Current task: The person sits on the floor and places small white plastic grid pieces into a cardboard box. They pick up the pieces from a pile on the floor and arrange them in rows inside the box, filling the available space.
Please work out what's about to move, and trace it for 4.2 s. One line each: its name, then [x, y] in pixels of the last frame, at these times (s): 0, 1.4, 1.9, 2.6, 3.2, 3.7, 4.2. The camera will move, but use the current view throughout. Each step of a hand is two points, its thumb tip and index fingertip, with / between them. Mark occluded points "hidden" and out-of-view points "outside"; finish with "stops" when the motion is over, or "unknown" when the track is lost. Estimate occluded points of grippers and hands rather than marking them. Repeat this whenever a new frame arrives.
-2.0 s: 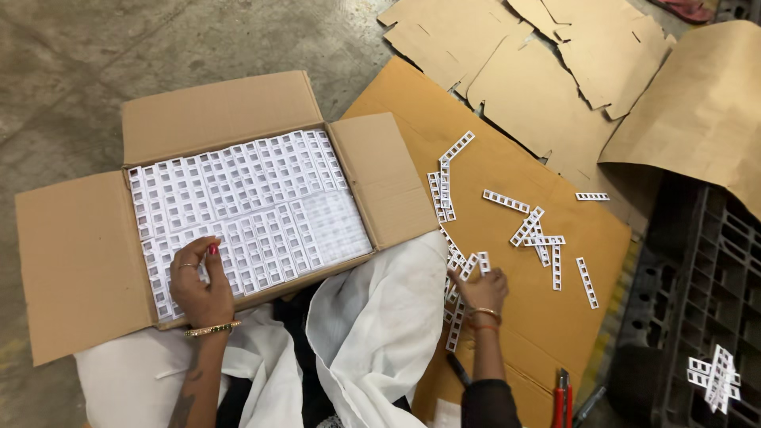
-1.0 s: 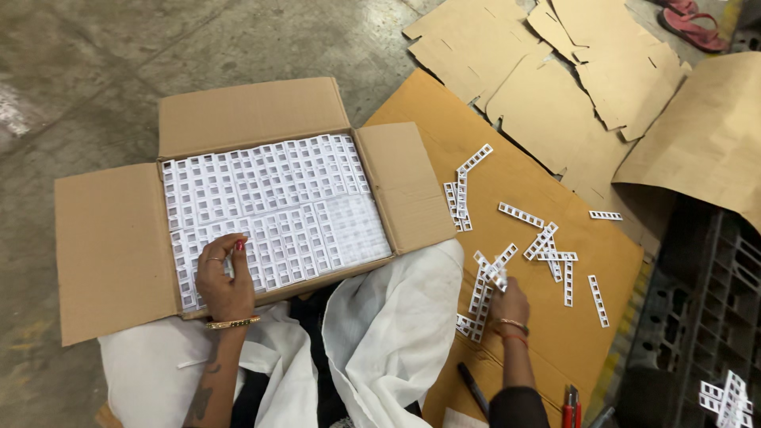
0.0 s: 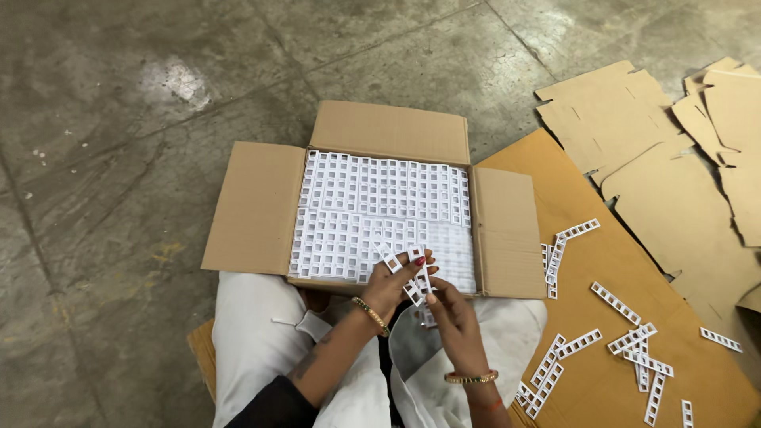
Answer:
first bunch of white plastic grid strips: [413, 279] [390, 280] [384, 277] [385, 275] [410, 270] [383, 277] [394, 271]
left hand: [419, 262]/[429, 257] [395, 262]/[397, 260] [401, 259]/[402, 254] [380, 255]/[392, 252] [415, 258]/[417, 252] [381, 241]/[392, 242] [386, 238]/[408, 239]
right hand: [427, 297]/[425, 281] [411, 286]/[407, 279] [422, 274]/[424, 264] [440, 258]/[444, 251] [424, 273]/[428, 261] [453, 255]/[458, 249] [440, 255]/[444, 250]

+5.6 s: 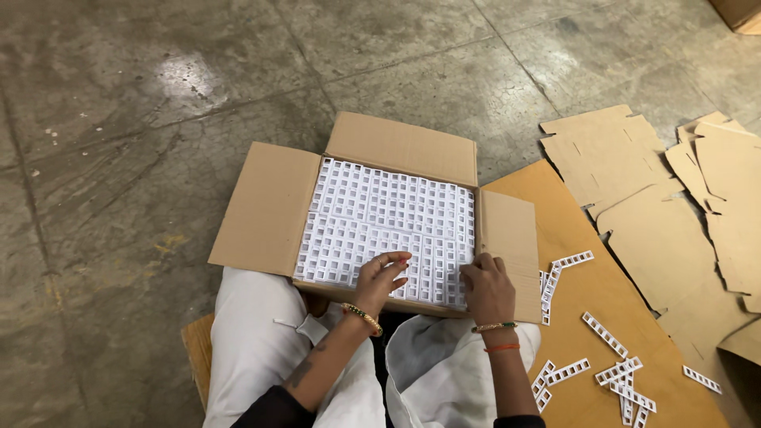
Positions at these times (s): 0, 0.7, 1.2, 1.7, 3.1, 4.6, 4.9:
single white plastic grid strip: [567, 371] [567, 371] [567, 371] [567, 360] [468, 272] [473, 287] [473, 287]
left hand: [402, 263]/[408, 258] [391, 261]/[398, 258] [334, 259]/[338, 254] [339, 262]/[344, 258] [276, 266]/[283, 260] [280, 266]/[287, 260] [328, 265]/[333, 255]
right hand: [467, 276]/[463, 271] [510, 280]/[513, 273] [529, 379]/[542, 390] [562, 368]/[562, 368] [469, 277]/[472, 280] [537, 401]/[538, 392] [528, 399]/[524, 386]

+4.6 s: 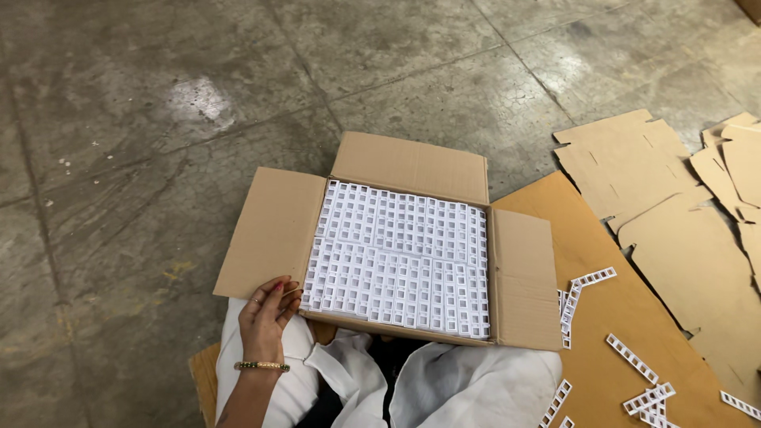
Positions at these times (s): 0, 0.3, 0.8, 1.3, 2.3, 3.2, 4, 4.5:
translucent white liner sheet: hidden hidden [502, 307] [416, 255] [402, 261] stops
left hand: [279, 288]/[286, 281] [325, 287]/[331, 277] [439, 275]/[440, 272] [344, 247]/[323, 234] [402, 252]/[388, 207] [425, 253]/[426, 215] [409, 259]/[401, 213] [394, 272]/[383, 224]
right hand: [553, 423]/[553, 412] [542, 422]/[537, 408] [528, 307]/[546, 286] [433, 277]/[442, 250] [420, 251]/[437, 218] [430, 243]/[443, 211] [429, 256]/[451, 219] [417, 272]/[439, 234]

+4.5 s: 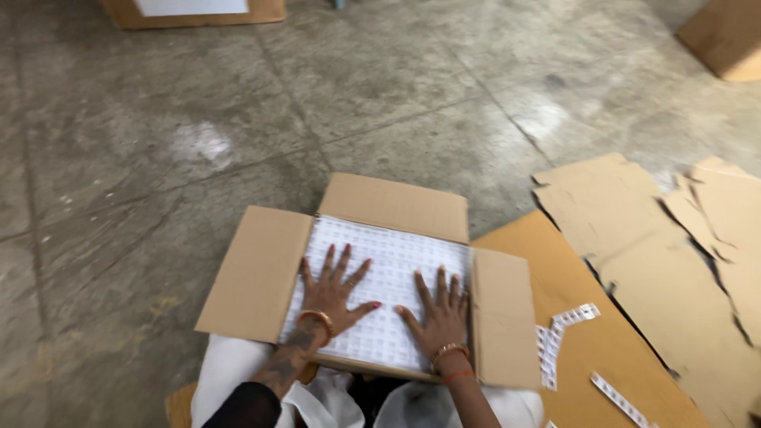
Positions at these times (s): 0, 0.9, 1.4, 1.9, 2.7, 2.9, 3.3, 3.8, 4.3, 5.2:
second bunch of white plastic grid strips: hidden outside outside outside [389, 331] [392, 345] [380, 346] [386, 334] [374, 334] [249, 307]
left hand: [379, 305]/[368, 258] [440, 338]/[448, 308] [450, 371]/[461, 353] [503, 427]/[507, 412] [394, 322]/[404, 327] [392, 329]/[403, 336] [383, 329]/[390, 336] [390, 345]/[389, 330] [382, 340]/[378, 326] [275, 322]/[261, 313]
right hand: [400, 305]/[422, 268] outside outside outside [416, 337]/[420, 328] [416, 330]/[413, 320] [396, 332]/[397, 326] [396, 335]/[403, 329] [396, 334]/[401, 329] [337, 296]/[338, 290]

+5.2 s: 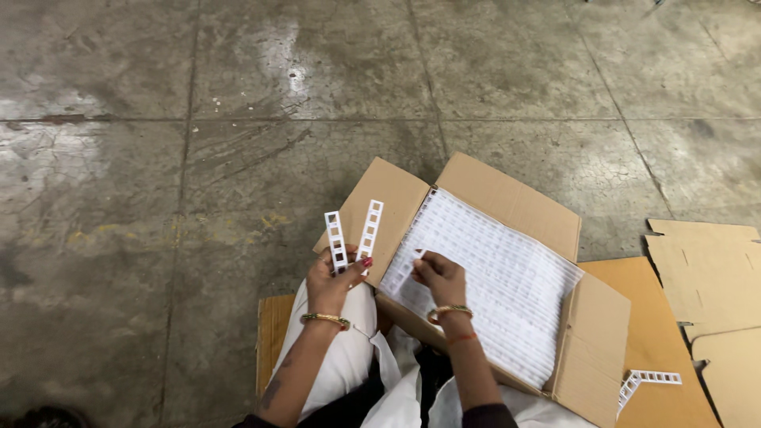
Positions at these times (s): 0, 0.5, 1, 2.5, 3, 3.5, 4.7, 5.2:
second bunch of white plastic grid strips: [353, 241] [384, 263] [356, 259] [416, 270] stops
third bunch of white plastic grid strips: [627, 392] [627, 392] [627, 392] [627, 392] [597, 380] [599, 427] [483, 322] [419, 301]
left hand: [367, 263]/[356, 251] [394, 284]/[387, 275] [361, 261]/[370, 261] [385, 275]/[383, 262] [379, 273]/[381, 262] [458, 310]/[464, 302] [480, 326]/[485, 325] [421, 303]/[424, 295]
right hand: [420, 262]/[420, 256] [415, 256]/[414, 254] [422, 266]/[421, 265] [554, 305]/[556, 305] [582, 391]/[600, 401] outside [499, 343]/[499, 340] [453, 312]/[453, 313]

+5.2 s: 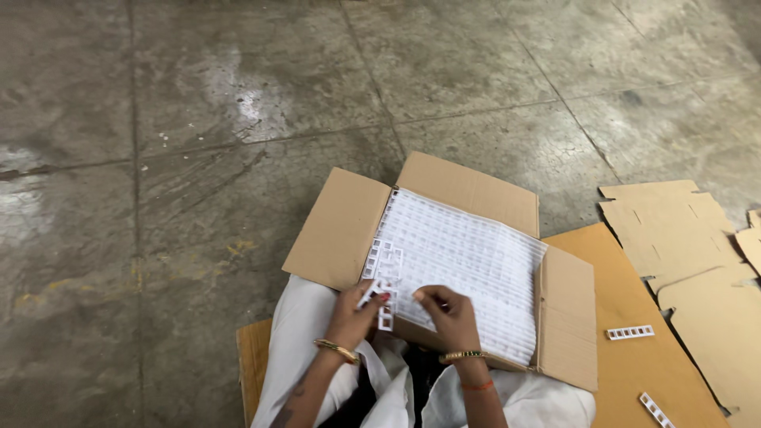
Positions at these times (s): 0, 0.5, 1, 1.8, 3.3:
third bunch of white plastic grid strips: [383, 291] [349, 273] [349, 275] [386, 283] [370, 275]
left hand: [387, 294]/[389, 285] [351, 279]/[357, 274] [352, 280]/[357, 276] [391, 287]/[384, 279] [372, 275]/[385, 280]
right hand: [418, 296]/[419, 298] [417, 269]/[415, 269] [402, 270]/[400, 271] [405, 280]/[407, 273] [411, 272]/[411, 272]

